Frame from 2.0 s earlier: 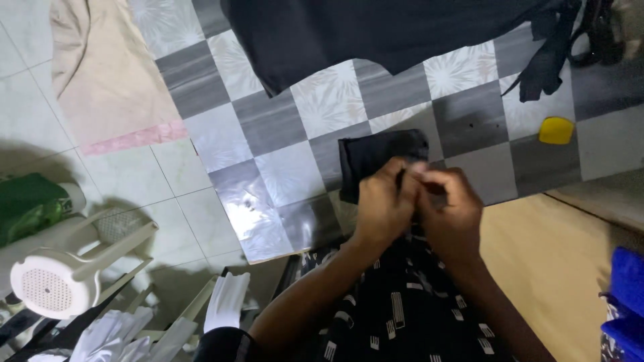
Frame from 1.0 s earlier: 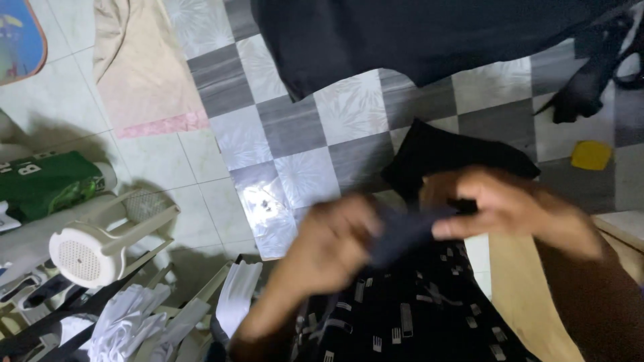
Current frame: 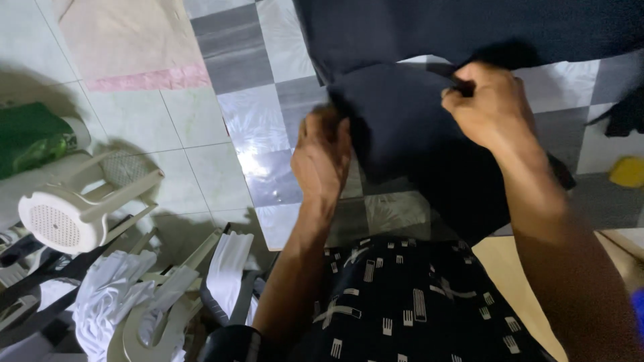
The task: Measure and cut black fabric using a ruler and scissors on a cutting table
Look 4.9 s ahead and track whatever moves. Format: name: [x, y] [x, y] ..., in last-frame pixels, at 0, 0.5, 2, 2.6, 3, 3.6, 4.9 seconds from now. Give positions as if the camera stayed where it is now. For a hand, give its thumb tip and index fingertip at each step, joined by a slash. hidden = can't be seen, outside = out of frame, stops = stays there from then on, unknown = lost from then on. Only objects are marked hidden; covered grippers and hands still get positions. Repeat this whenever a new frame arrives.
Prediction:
black fabric sleeve piece: [397, 121] [400, 118] [412, 110] [420, 107] [424, 107] [415, 111] [378, 140]
black fabric sleeve piece: [478, 191] [478, 191] [478, 191] [478, 191] [478, 191] [478, 191] [507, 198]
left hand: [347, 125]/[334, 117] [339, 122]/[340, 101] [409, 98]/[434, 66] [409, 96]/[433, 66] [407, 101]/[432, 68] [408, 100]/[434, 69] [422, 207]/[431, 181]
right hand: [445, 96]/[452, 83] [380, 127]/[389, 87] [441, 128]/[462, 88] [437, 150]/[468, 99] [466, 130]/[466, 90] [439, 126]/[469, 77] [554, 181]/[580, 171]

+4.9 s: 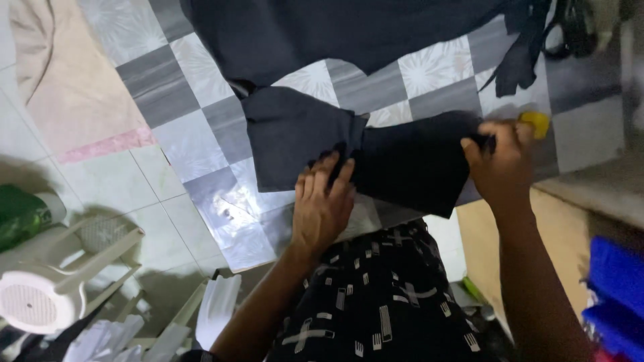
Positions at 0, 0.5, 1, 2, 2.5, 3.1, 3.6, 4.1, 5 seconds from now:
black fabric sleeve piece: [297, 136] [308, 141] [314, 147] [304, 170] [309, 171] [247, 161] [322, 180] [325, 168] [311, 180]
black fabric sleeve piece: [421, 163] [455, 146] stops
large black tailor scissors: [569, 22] [569, 22] [569, 22] [569, 22] [569, 22] [569, 22] [569, 22] [560, 11] [610, 152]
left hand: [354, 189]/[352, 162] [380, 187]/[380, 175] [320, 185]/[310, 167] [352, 139]/[342, 132] [342, 151]/[336, 117] [216, 171]/[217, 165] [368, 182]/[367, 171] [327, 176]/[309, 156] [360, 168]/[357, 141]
right hand: [467, 142]/[485, 128] [520, 101]/[536, 81] [385, 163]/[369, 144] [386, 157]/[388, 136] [362, 166]/[367, 153] [289, 147]/[281, 144] [523, 73]/[514, 63] [555, 14]/[564, 28] [610, 174]/[596, 161]

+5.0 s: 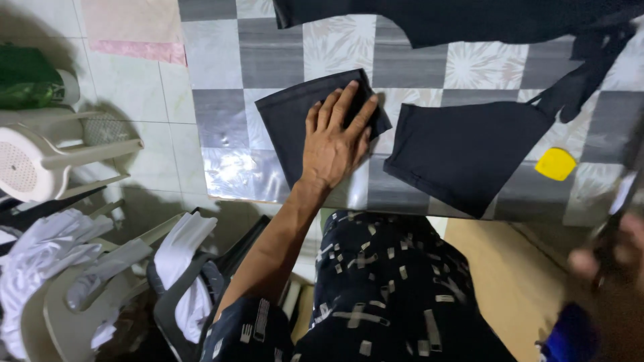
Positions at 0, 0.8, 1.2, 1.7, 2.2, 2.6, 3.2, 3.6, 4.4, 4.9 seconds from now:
large black tailor scissors: [619, 216] [429, 190] [430, 180] [428, 183] [427, 175] [426, 174] [418, 161] [416, 155] [397, 136] [386, 131]
left hand: [367, 131]/[375, 99] [365, 114]/[361, 78] [366, 114]/[353, 75] [366, 114]/[353, 76] [366, 114]/[353, 76] [365, 113]/[351, 75] [344, 117]/[328, 83] stops
right hand: [610, 240]/[601, 224] [427, 246]/[449, 207] [430, 235]/[451, 198] [429, 238]/[452, 201] [431, 230]/[450, 194] [431, 229]/[449, 195] [428, 219]/[446, 181] [425, 217]/[443, 179] [404, 202]/[424, 163] [401, 193]/[418, 158]

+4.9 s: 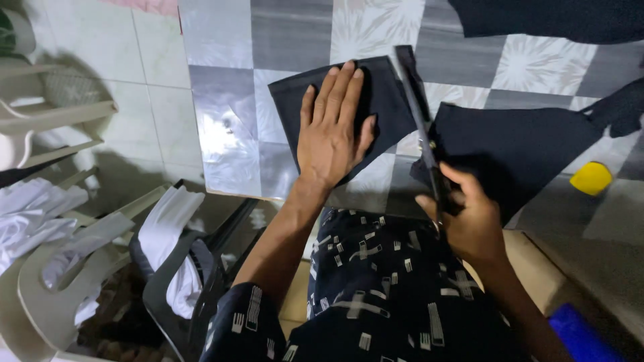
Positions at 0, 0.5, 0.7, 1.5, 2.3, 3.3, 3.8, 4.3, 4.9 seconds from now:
black fabric sleeve piece: [505, 156] [505, 161] [506, 164] [500, 173] [500, 173] [487, 160] [510, 198] [237, 141] [255, 124]
large black tailor scissors: [428, 146] [598, 111] [626, 46] [587, 10] [588, 17] stops
left hand: [372, 118]/[359, 75] [454, 171]/[453, 152] [467, 184]/[483, 151] [326, 103]/[316, 76] [284, 109]/[259, 93] [465, 237]/[484, 212] [513, 203]/[504, 214] [185, 191]/[192, 182] [295, 133]/[285, 104]
right hand: [425, 205]/[446, 167] [555, 172]/[612, 141] [577, 107]/[641, 68] [571, 84]/[605, 35] [382, 93]/[388, 66] [489, 209]/[513, 206] [516, 222]/[471, 223] [320, 128]/[309, 95] [409, 116]/[423, 114]

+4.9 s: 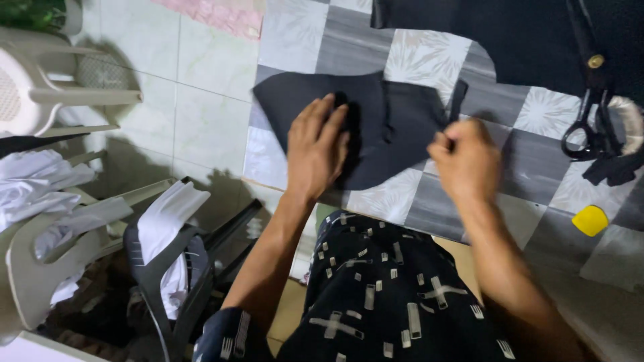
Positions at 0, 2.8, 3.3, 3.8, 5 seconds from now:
black fabric sleeve piece: [402, 131] [451, 111] [395, 128] [388, 139] [330, 121]
black fabric sleeve piece: [322, 119] hidden hidden [595, 264] [506, 205]
narrow black fabric strip: [456, 106] [550, 149] stops
left hand: [346, 135]/[344, 110] [407, 158]/[409, 157] [393, 203]/[394, 174] [437, 86]/[432, 78] [438, 181]/[454, 182]

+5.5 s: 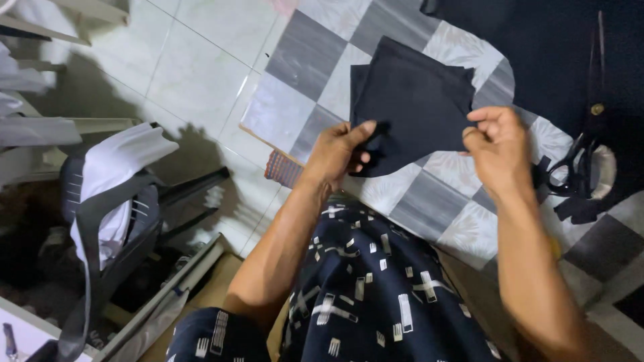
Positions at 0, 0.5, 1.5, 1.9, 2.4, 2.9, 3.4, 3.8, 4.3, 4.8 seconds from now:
black fabric sleeve piece: [411, 109] [407, 118] [408, 117] [406, 117] [410, 121] [412, 124] [415, 125] stops
left hand: [374, 127]/[369, 135] [363, 158]/[364, 169] [359, 154]/[361, 175] [358, 170]/[360, 180] [363, 172]/[364, 185] [367, 181]/[367, 187] [366, 183]/[360, 186] [373, 107]/[360, 109] [363, 86]/[355, 91] [368, 82]/[362, 83]
right hand: [471, 132]/[478, 118] [465, 132]/[469, 117] [467, 118]/[472, 104] [469, 121]/[475, 107] [468, 124]/[476, 105] [470, 131]/[479, 111] [475, 137]/[483, 117] stops

